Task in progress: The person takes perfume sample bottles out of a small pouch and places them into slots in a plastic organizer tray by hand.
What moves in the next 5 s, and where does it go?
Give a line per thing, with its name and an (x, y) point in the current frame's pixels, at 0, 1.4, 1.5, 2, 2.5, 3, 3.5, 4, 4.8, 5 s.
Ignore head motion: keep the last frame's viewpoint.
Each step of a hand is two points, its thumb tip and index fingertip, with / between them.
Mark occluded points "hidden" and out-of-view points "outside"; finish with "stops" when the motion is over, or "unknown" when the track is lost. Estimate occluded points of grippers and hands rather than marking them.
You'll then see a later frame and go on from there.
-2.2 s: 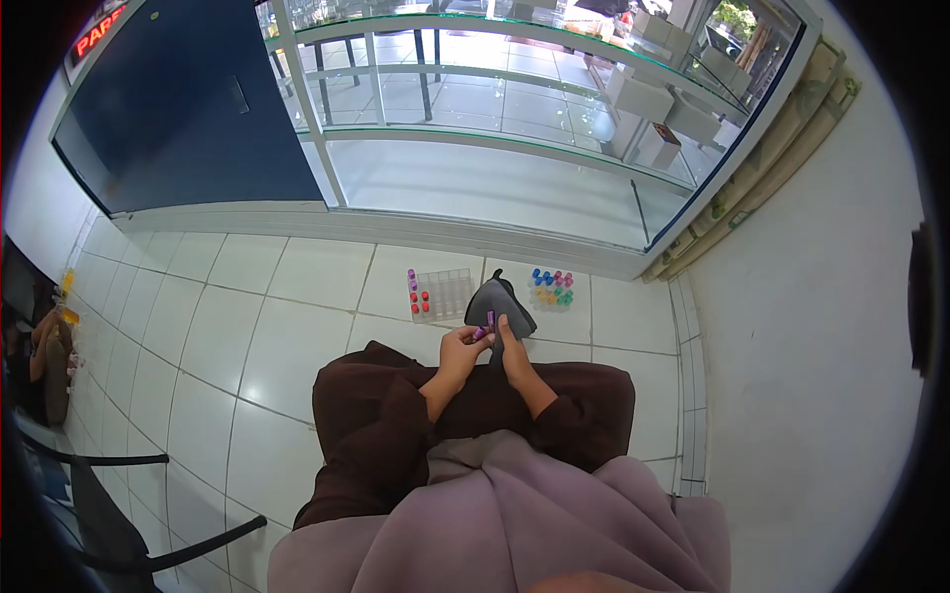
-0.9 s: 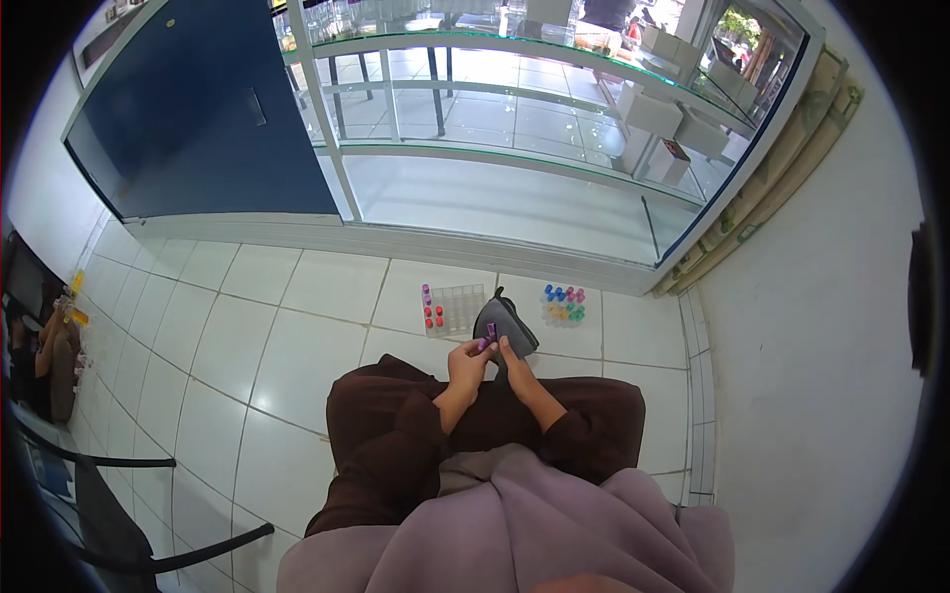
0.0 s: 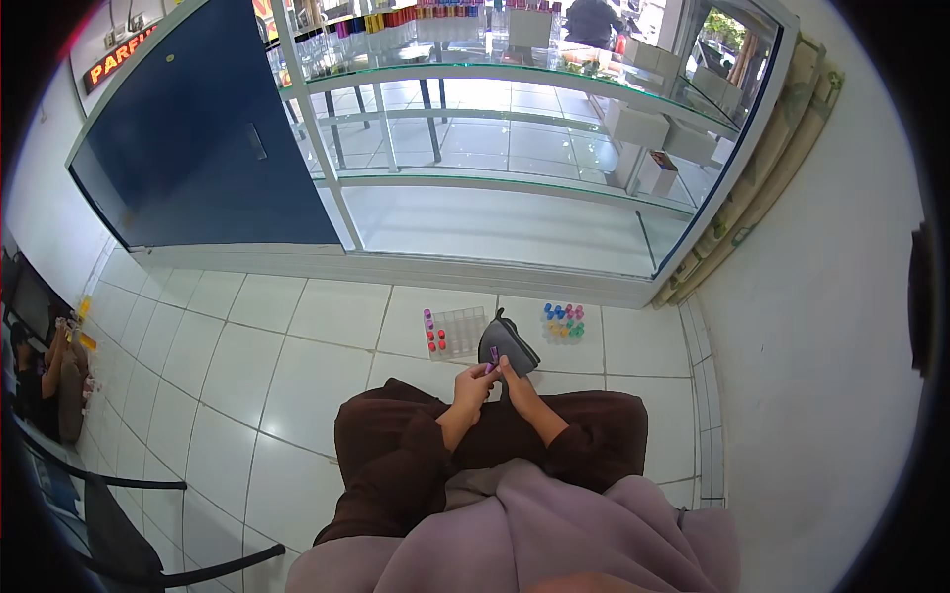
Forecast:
gray cleaning cloth: (509, 345) (516, 346) (517, 359) (524, 366) (498, 348) (505, 371) (520, 355) (521, 361) (519, 357) (522, 350)
purple-capped sample bottle: (494, 357) (500, 359) (502, 359) (517, 357) (505, 346) (485, 353) (484, 354) (509, 374) (516, 373) (498, 352)
purple-capped sample bottle: (485, 369) (485, 358) (477, 355) (489, 366) (480, 366) (475, 356) (472, 358) (500, 377) (501, 372) (479, 349)
left hand: (500, 367)/(498, 369) (497, 358)/(498, 367) (494, 353)/(495, 364) (507, 365)/(507, 372) (497, 360)/(498, 376) (490, 349)/(488, 337) (484, 354)/(477, 352) (503, 374)/(504, 366) (507, 376)/(506, 369) (487, 353)/(485, 345)
right hand: (503, 359)/(492, 363) (512, 352)/(512, 345) (506, 356)/(508, 350) (549, 340)/(527, 344) (503, 358)/(498, 358) (490, 368)/(492, 353) (522, 343)/(523, 340) (510, 354)/(511, 362) (552, 342)/(523, 339) (559, 334)/(535, 327)

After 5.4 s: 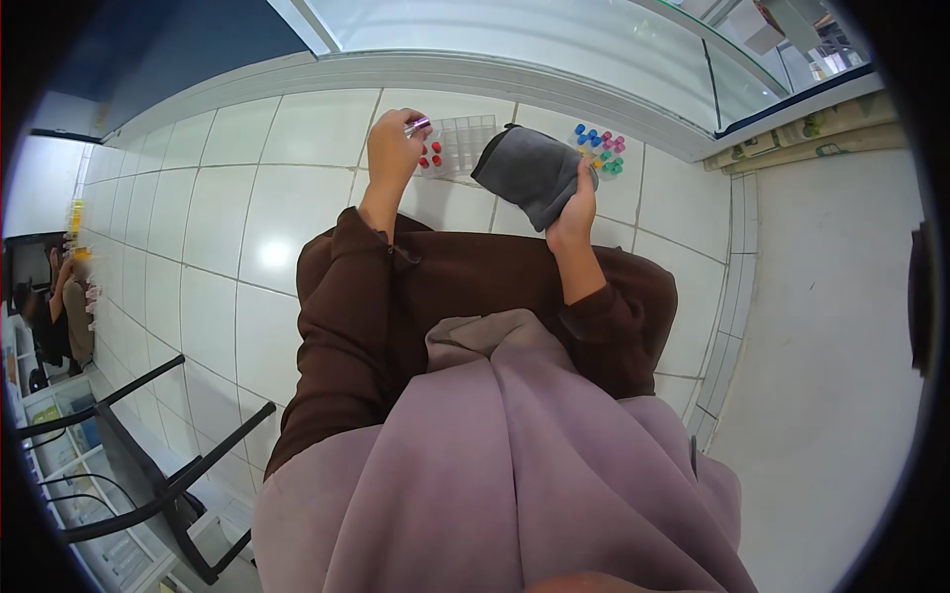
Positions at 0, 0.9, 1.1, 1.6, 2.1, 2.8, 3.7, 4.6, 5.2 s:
gray cleaning cloth: (531, 173) (533, 170) (523, 183) (510, 180) (516, 184) (521, 177) (528, 198) (539, 206) (528, 181)
purple-capped sample bottle: (416, 126) (494, 178) (517, 211) (497, 175) (514, 172) (540, 178) (499, 178) (511, 182) (519, 203)
left hand: (427, 127)/(423, 120) (487, 187)/(491, 173) (512, 219)/(520, 204) (495, 193)/(493, 180) (498, 183)/(502, 184) (526, 198)/(528, 213) (510, 175)/(503, 172) (523, 193)/(524, 180) (519, 210)/(510, 204)
right hand: (590, 161)/(558, 149) (557, 163)/(535, 159) (553, 172)/(524, 172) (531, 180)/(503, 181) (527, 185)/(503, 191) (540, 168)/(539, 166) (519, 178)/(515, 181) (572, 173)/(541, 177) (558, 170)/(537, 173)

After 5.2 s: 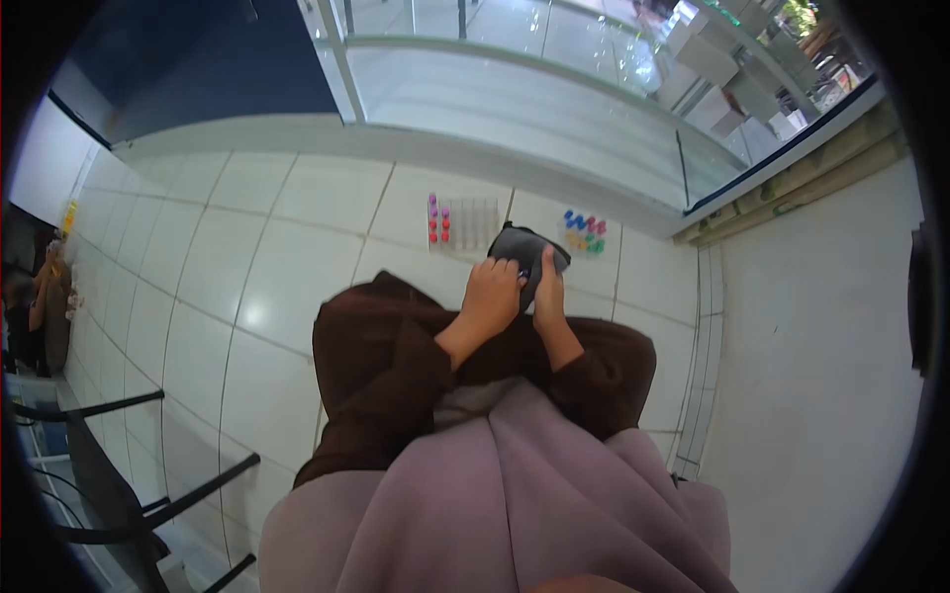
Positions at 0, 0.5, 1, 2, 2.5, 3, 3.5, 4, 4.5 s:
gray cleaning cloth: (528, 258) (524, 271) (504, 273) (508, 260) (663, 235) (656, 240) (653, 241) (652, 233) (538, 279)
purple-capped sample bottle: (521, 277) (516, 225) (437, 189) (440, 204) stops
gold-capped sample bottle: hidden hidden (573, 236) (573, 236) (573, 236) (573, 236) (571, 246) (540, 241) (537, 245)
gold-capped sample bottle: hidden hidden (571, 244) (571, 244) (571, 244) (571, 244) (562, 245) (528, 240) (523, 238)
left hand: (522, 283)/(514, 277) (515, 227)/(516, 216) (441, 196)/(436, 189) (447, 205)/(439, 198) (545, 256)/(544, 236) (580, 250)/(585, 237) (576, 250)/(578, 241) (550, 249)/(544, 241) (544, 253)/(532, 225)
right hand: (556, 248)/(535, 252) (549, 248)/(528, 250) (526, 249)/(511, 256) (525, 243)/(503, 261) (699, 253)/(681, 236) (694, 258)/(679, 242) (690, 257)/(676, 241) (687, 244)/(668, 229) (565, 244)/(538, 244)

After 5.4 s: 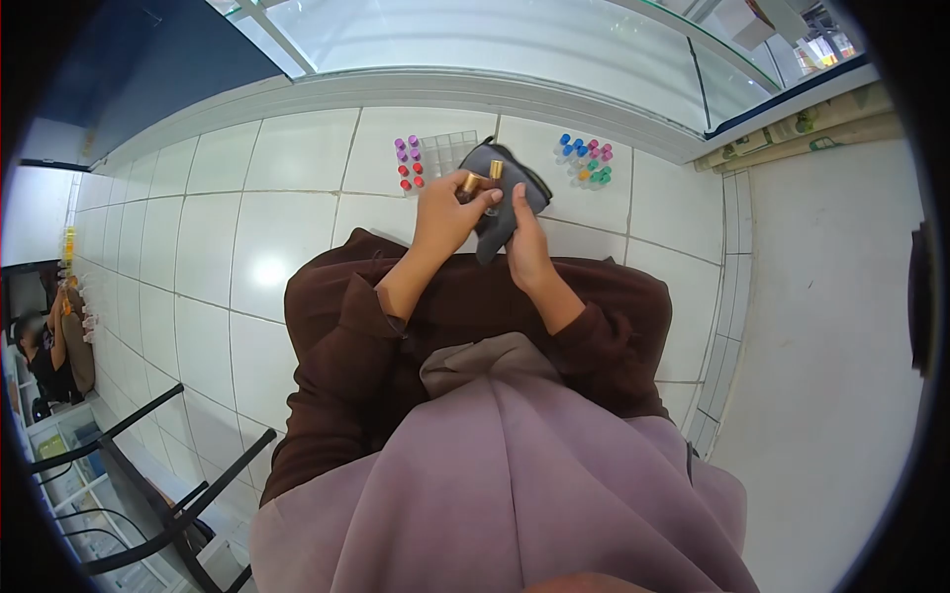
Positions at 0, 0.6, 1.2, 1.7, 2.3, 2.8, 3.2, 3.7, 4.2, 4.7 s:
gray cleaning cloth: (506, 190) (512, 183) (513, 183) (523, 174) (513, 175) (515, 177) (520, 177) (514, 179) (516, 167) (526, 208)
gold-capped sample bottle: (494, 181) (505, 200) (506, 187) (513, 193) (506, 194) (505, 193) (510, 194) (501, 185) (498, 195) (506, 199)
gold-capped sample bottle: (468, 188) (479, 209) (478, 204) (482, 210) (477, 208) (479, 208) (484, 211) (477, 203) (476, 197) (479, 194)
left hand: (498, 197)/(485, 189) (507, 211)/(503, 208) (505, 207)/(502, 205) (511, 212)/(509, 206) (505, 206)/(500, 199) (506, 206)/(502, 202) (509, 212)/(504, 201) (500, 204)/(494, 198) (497, 199)/(486, 201) (503, 200)/(494, 204)
right hand: (520, 187)/(489, 187) (522, 191)/(498, 196) (525, 185)/(500, 186) (530, 182)/(509, 184) (528, 182)/(503, 183) (528, 184)/(504, 183) (529, 183)/(501, 190) (523, 186)/(498, 187) (517, 182)/(517, 175) (547, 173)/(524, 183)

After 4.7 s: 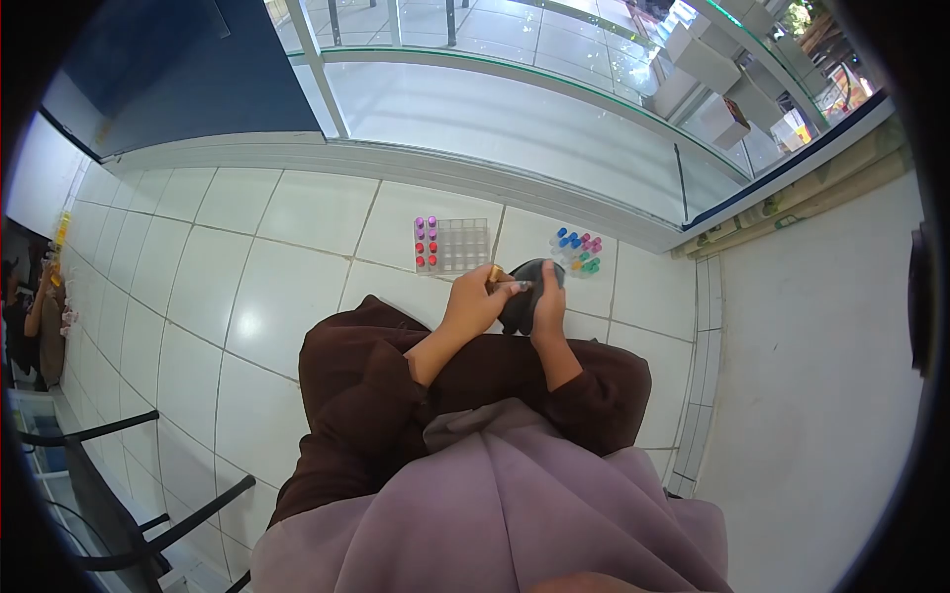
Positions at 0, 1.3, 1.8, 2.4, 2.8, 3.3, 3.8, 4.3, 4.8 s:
gray cleaning cloth: (530, 292) (516, 297) (516, 289) (525, 288) (531, 277) (522, 272) stops
gold-capped sample bottle: (517, 283) (506, 262) (436, 233) (446, 256) stops
gold-capped sample bottle: (493, 277) (486, 261) (424, 230) (442, 260) (485, 297) (520, 298) (511, 281) (510, 276) (509, 274)
left hand: (515, 284)/(506, 287) (506, 267)/(503, 251) (442, 235)/(437, 228) (449, 268)/(446, 253) (484, 310)/(490, 288) (513, 305)/(515, 293) (509, 289)/(506, 285) (507, 283)/(505, 276) (508, 282)/(507, 272)
right hand: (551, 262)/(530, 270) (544, 259)/(527, 278) (549, 254)/(531, 272) (554, 257)/(534, 267) (550, 259)/(531, 267) (558, 259)/(529, 262) (537, 269)/(509, 272) stops

